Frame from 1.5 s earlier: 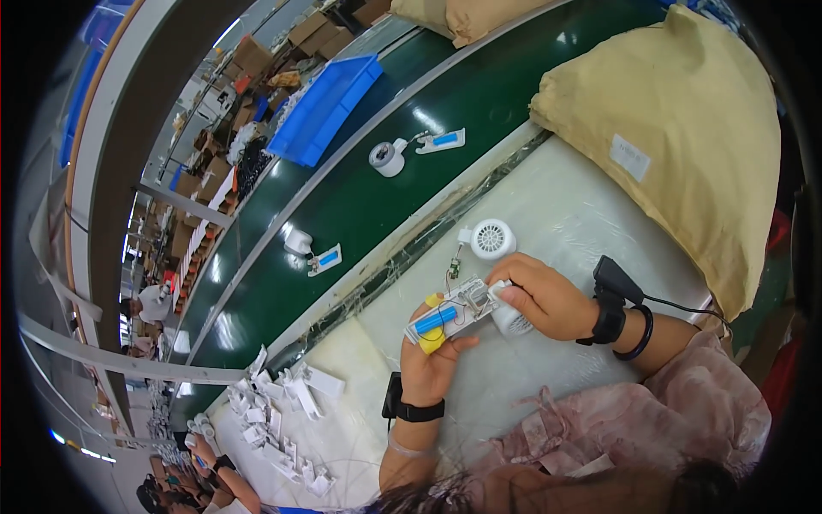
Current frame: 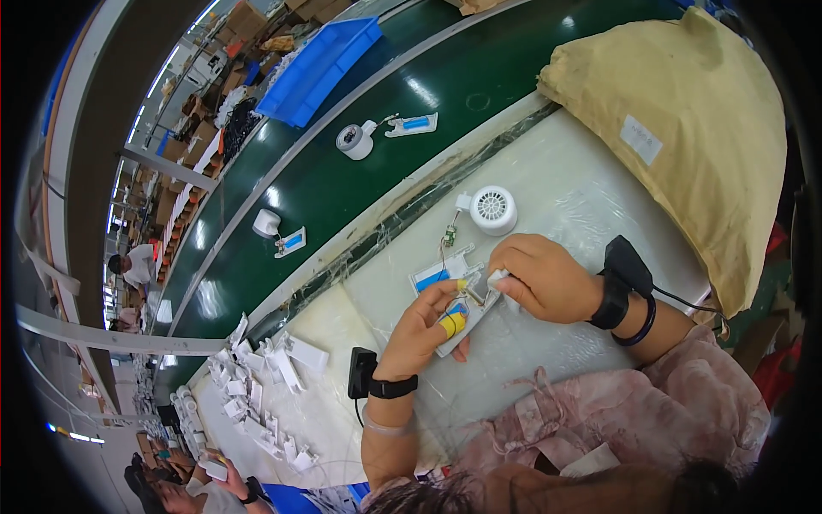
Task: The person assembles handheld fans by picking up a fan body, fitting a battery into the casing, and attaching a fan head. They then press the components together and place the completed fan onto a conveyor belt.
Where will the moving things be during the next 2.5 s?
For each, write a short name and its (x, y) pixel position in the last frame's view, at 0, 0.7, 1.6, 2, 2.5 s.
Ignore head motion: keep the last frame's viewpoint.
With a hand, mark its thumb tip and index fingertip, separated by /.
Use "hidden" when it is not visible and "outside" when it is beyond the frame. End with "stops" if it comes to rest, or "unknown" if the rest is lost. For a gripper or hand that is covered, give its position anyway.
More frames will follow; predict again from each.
white fan assembly with blue battery: (469, 312) (491, 304) (501, 309) (501, 308) (485, 300)
left hand: (460, 319)/(465, 286) (479, 294)/(477, 263) (503, 289)/(502, 266) (499, 284)/(498, 265) (387, 352)/(372, 337)
right hand: (499, 286)/(499, 273) (515, 278)/(514, 273) (512, 285)/(511, 279) (513, 290)/(507, 275) (527, 296)/(513, 269)

